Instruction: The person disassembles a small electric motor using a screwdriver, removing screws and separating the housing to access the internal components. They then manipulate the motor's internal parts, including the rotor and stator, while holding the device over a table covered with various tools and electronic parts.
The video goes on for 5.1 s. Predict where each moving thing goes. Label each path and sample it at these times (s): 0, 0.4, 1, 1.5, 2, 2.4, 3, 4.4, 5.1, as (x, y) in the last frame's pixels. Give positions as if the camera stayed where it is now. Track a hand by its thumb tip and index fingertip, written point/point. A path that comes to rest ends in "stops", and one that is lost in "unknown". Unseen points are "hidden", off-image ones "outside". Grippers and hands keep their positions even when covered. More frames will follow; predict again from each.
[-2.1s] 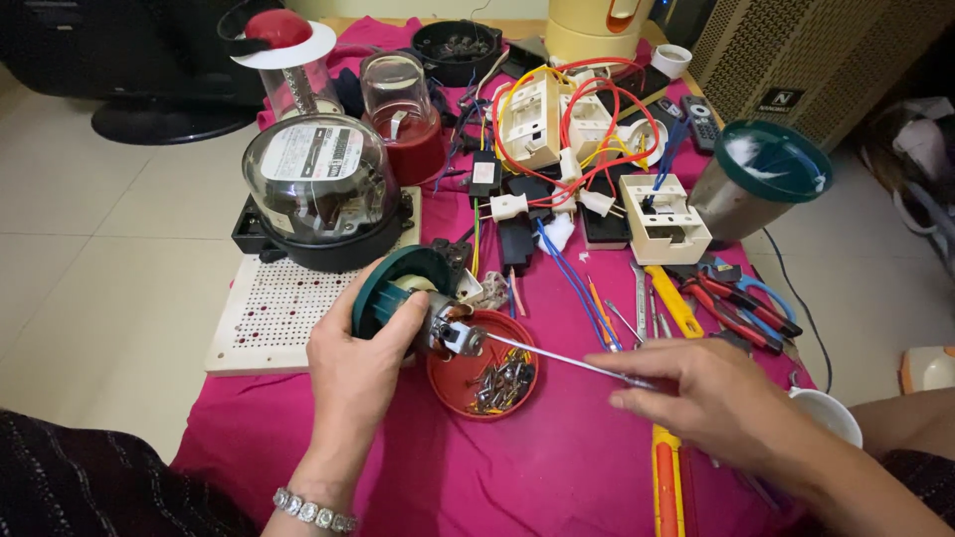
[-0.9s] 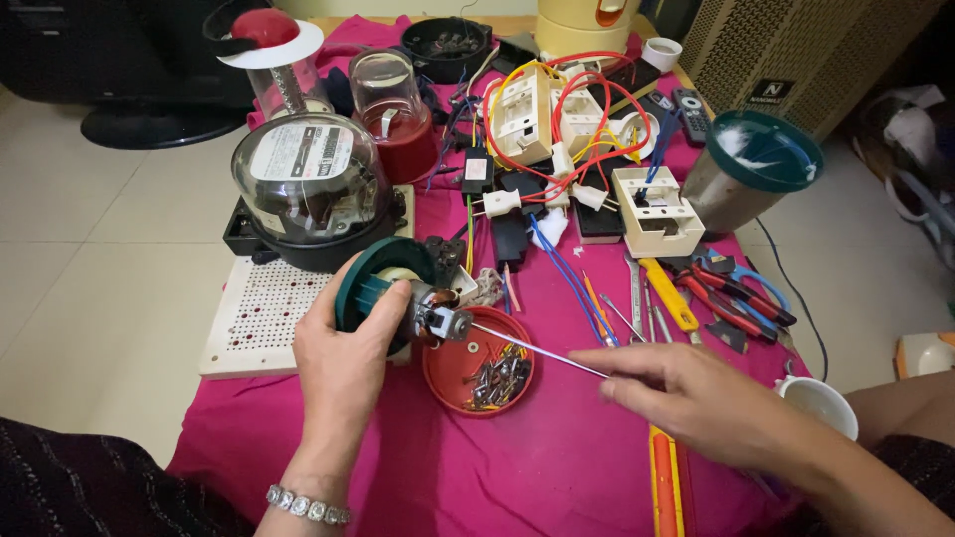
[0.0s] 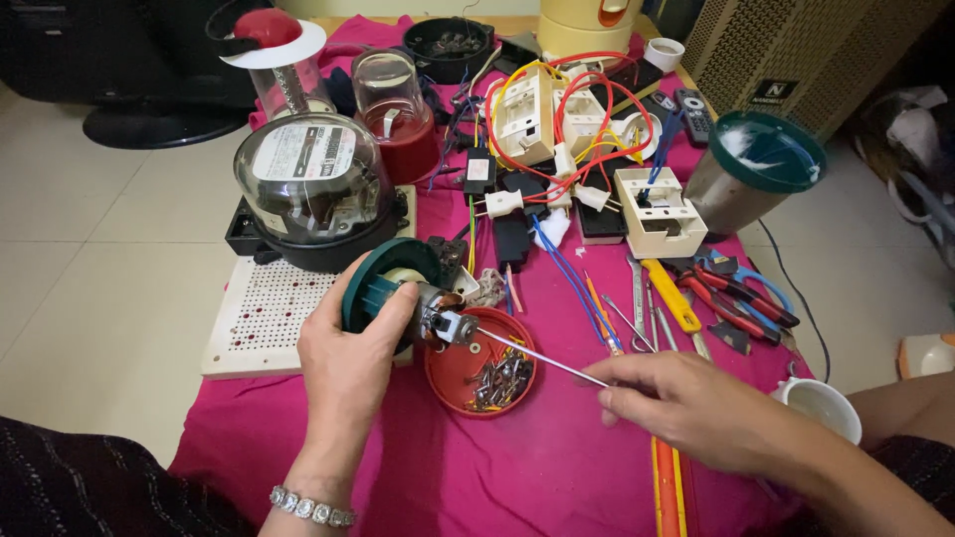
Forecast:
left hand: (406, 296)/(380, 263) (407, 295)/(379, 263) (405, 291)/(378, 264) (405, 296)/(373, 265) (404, 295)/(375, 262) (409, 292)/(380, 260) (414, 294)/(385, 261) (431, 296)/(392, 260) (421, 294)/(392, 263)
right hand: (607, 396)/(583, 395) (610, 386)/(579, 373) (610, 391)/(583, 367) (609, 399)/(581, 370) (601, 404)/(576, 364) (606, 397)/(589, 380) (592, 377)/(586, 388) (576, 379)/(568, 371) (555, 357)/(558, 381)

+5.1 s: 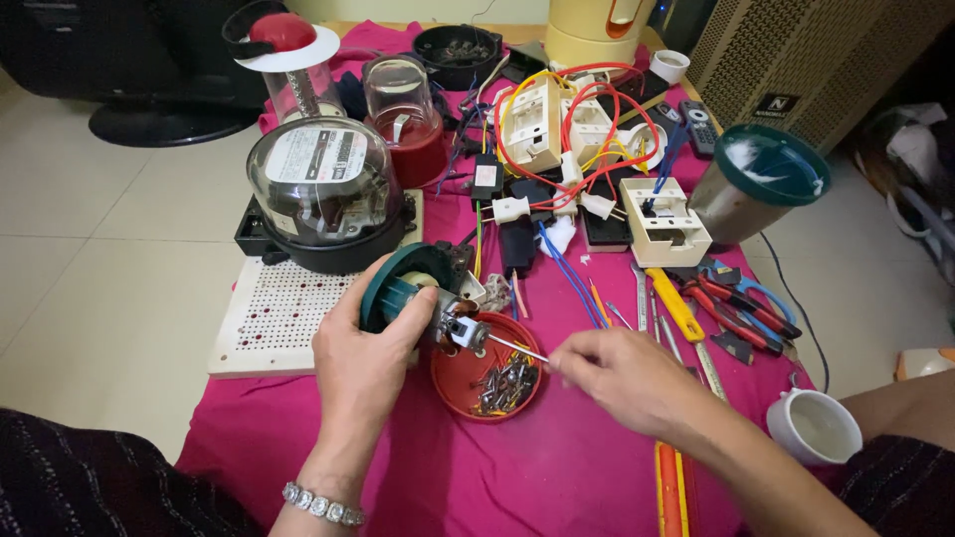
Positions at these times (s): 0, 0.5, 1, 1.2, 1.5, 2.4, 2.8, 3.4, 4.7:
small electric motor with cream fan: (446, 318) (447, 317) (452, 322) (452, 322) (449, 321) (440, 309) (425, 301) (419, 299) (417, 299)
round dark green motor housing: (401, 288) (400, 286) (407, 291) (405, 290) (402, 290) (391, 283) (377, 280) (368, 286) (369, 289)
long screwdriver with translucent red handle: (616, 386) (615, 387) (617, 395) (616, 396) (614, 397) (597, 375) (612, 376) (592, 365) (580, 368)
left hand: (428, 298)/(398, 266) (427, 299)/(398, 264) (435, 303)/(405, 268) (434, 304)/(400, 267) (431, 302)/(401, 267) (426, 294)/(388, 260) (411, 280)/(366, 256) (396, 270)/(351, 255) (391, 269)/(351, 259)
right hand: (559, 362)/(561, 386) (554, 360)/(554, 376) (541, 376)/(545, 379) (543, 377)/(548, 381) (545, 378)/(551, 379) (557, 363)/(564, 363) (584, 337)/(585, 339) (570, 333)/(575, 332) (557, 339)/(555, 323)

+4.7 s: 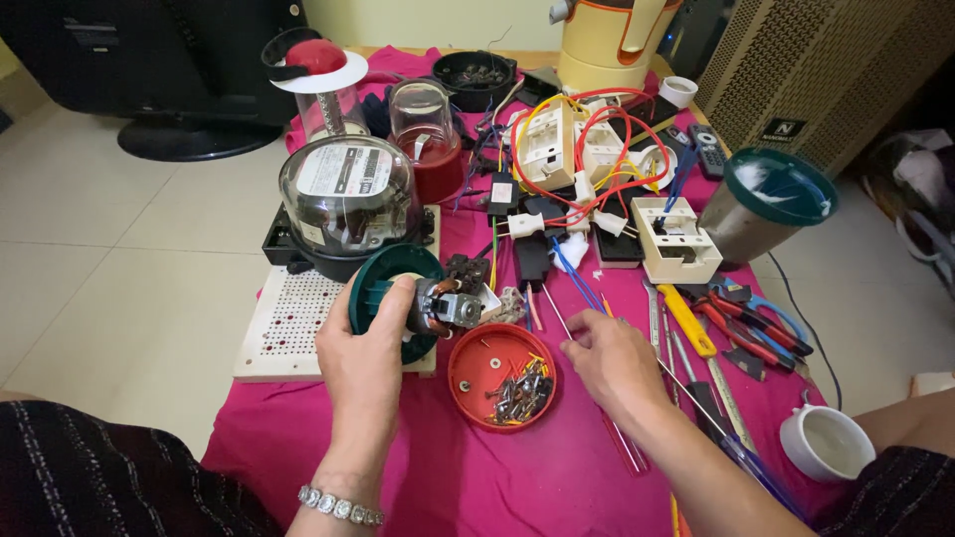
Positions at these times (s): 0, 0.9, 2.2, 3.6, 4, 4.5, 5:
small electric motor with cream fan: (437, 304) (431, 304) (408, 294) (404, 289) (407, 290) (449, 308) (477, 332)
round dark green motor housing: (392, 294) (394, 302) (386, 309) (384, 308) (385, 309) (406, 304) (426, 304)
left hand: (415, 275)/(375, 266) (405, 276)/(374, 274) (371, 263)/(368, 282) (362, 259)/(357, 279) (368, 261)/(367, 283) (423, 271)/(400, 276) (460, 296)/(425, 281)
right hand: (569, 349)/(567, 334) (562, 352)/(565, 333) (508, 359)/(502, 358) (494, 362)/(490, 358) (500, 328)/(491, 320) (437, 371)/(464, 277) (440, 381)/(456, 288)

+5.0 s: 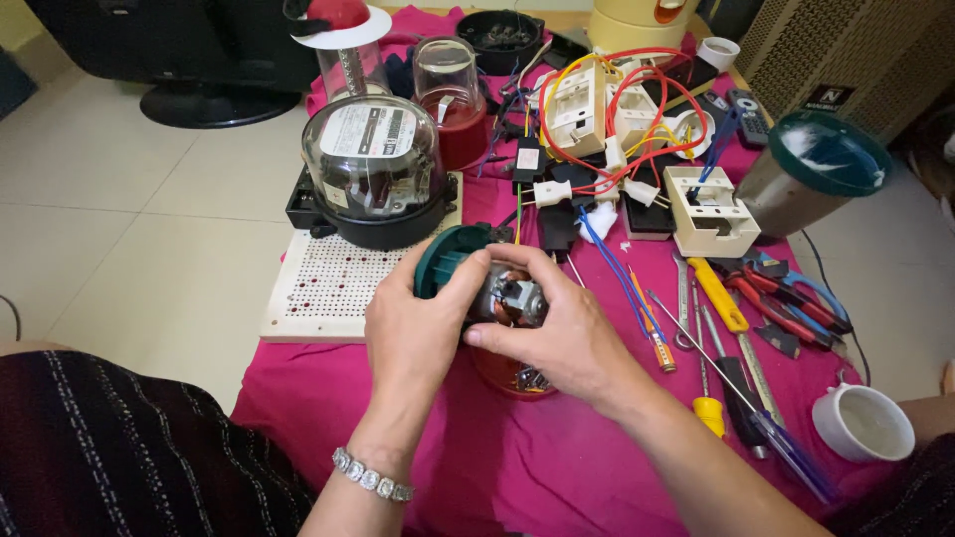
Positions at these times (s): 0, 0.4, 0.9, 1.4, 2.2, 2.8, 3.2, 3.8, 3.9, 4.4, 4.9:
round dark green motor housing: (452, 267) (465, 272) (474, 260) stops
left hand: (488, 259)/(450, 245) (512, 275)/(464, 251) (491, 248)/(472, 221) (495, 270)/(483, 218) (497, 263)/(488, 236) (499, 267)/(490, 239) (501, 268)/(489, 237) stops
right hand: (465, 345)/(482, 252) (481, 341)/(483, 259) (491, 303)/(512, 251) (494, 305)/(496, 259) (487, 304)/(496, 263) (488, 305)/(495, 266) (492, 302)/(492, 264) (490, 297)/(493, 265) (489, 300)/(492, 267) (489, 301)/(492, 265) (486, 294)/(487, 265)

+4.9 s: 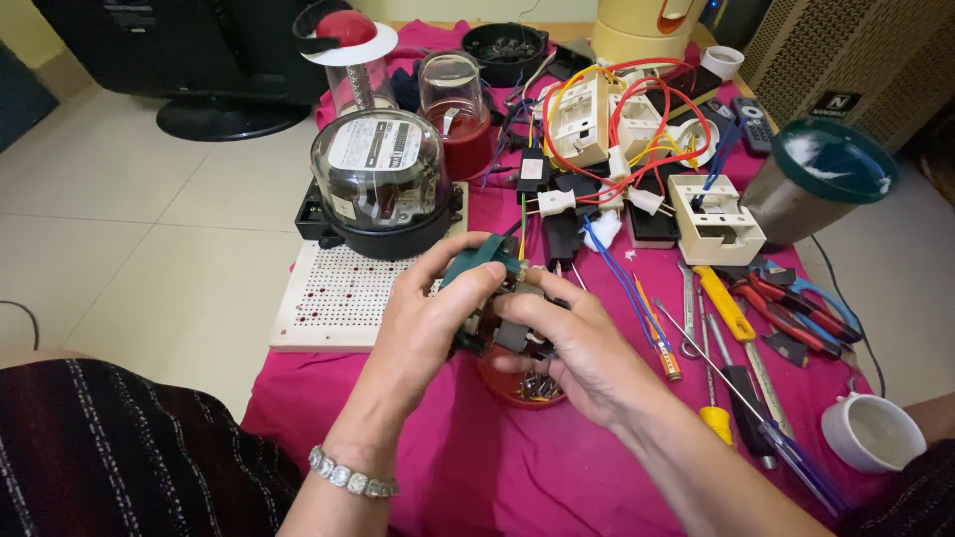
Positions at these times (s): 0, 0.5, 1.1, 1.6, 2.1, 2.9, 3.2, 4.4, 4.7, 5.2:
small electric motor with cream fan: (516, 316) (517, 317) (517, 317) (515, 318) (507, 319) (529, 317) (541, 311) (566, 304) (563, 304) (534, 304)
round dark green motor housing: (476, 276) (474, 280) (475, 278) (474, 281) (469, 287) (362, 286) (350, 291) (362, 299) stops
left hand: (504, 274)/(495, 242) (497, 272)/(491, 240) (495, 271)/(493, 242) (490, 260)/(487, 235) (473, 254)/(468, 233) (285, 247)/(325, 257) (285, 268)/(300, 274) (504, 372)/(501, 362) (491, 344)/(494, 339) (525, 295)/(515, 266)
right hand: (490, 303)/(492, 275) (490, 306)/(492, 274) (490, 303)/(496, 270) (495, 303)/(500, 273) (484, 307)/(496, 274) (510, 300)/(521, 274) (525, 286)/(530, 268) (555, 277)/(560, 268) (552, 279)/(556, 267) (516, 324)/(532, 282)

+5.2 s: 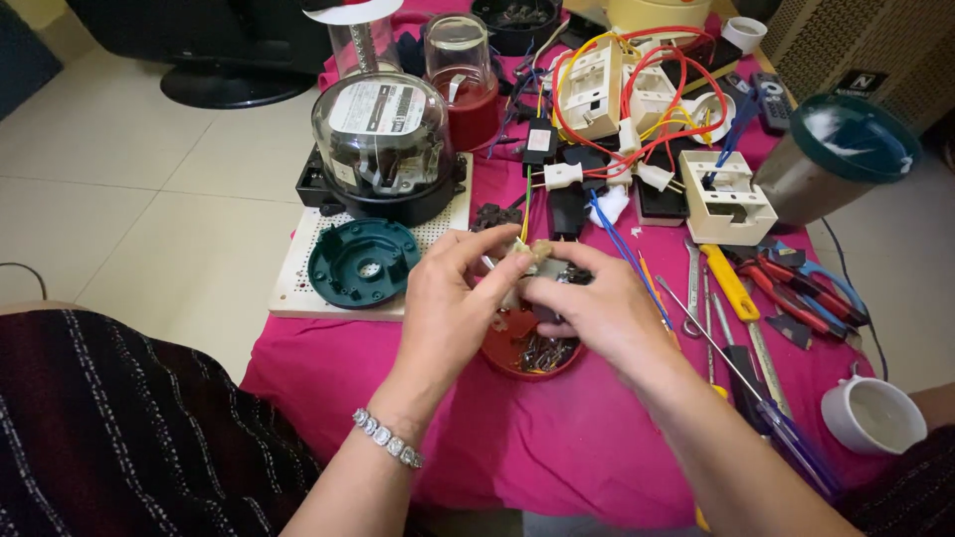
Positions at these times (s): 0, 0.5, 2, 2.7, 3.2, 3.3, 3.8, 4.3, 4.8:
small electric motor with cream fan: (537, 273) (534, 276) (561, 269) (560, 270) (553, 275) (550, 278) (535, 272) (494, 238) (508, 256)
round dark green motor housing: (364, 264) (364, 264) (348, 265) (337, 254) stops
left hand: (529, 263)/(519, 234) (496, 246)/(498, 230) (457, 270)/(456, 254) (443, 268)/(439, 245) (456, 237)/(459, 226) (473, 224)/(471, 204) (560, 311)/(521, 236) (473, 235)/(480, 238) (516, 253)/(507, 238)
right hand: (519, 292)/(536, 251) (511, 303)/(527, 238) (556, 239)/(559, 240) (553, 238)/(557, 244) (546, 244)/(547, 243) (537, 251)/(540, 248) (533, 245)/(545, 228) (504, 263)/(516, 239) (530, 244)/(534, 230)

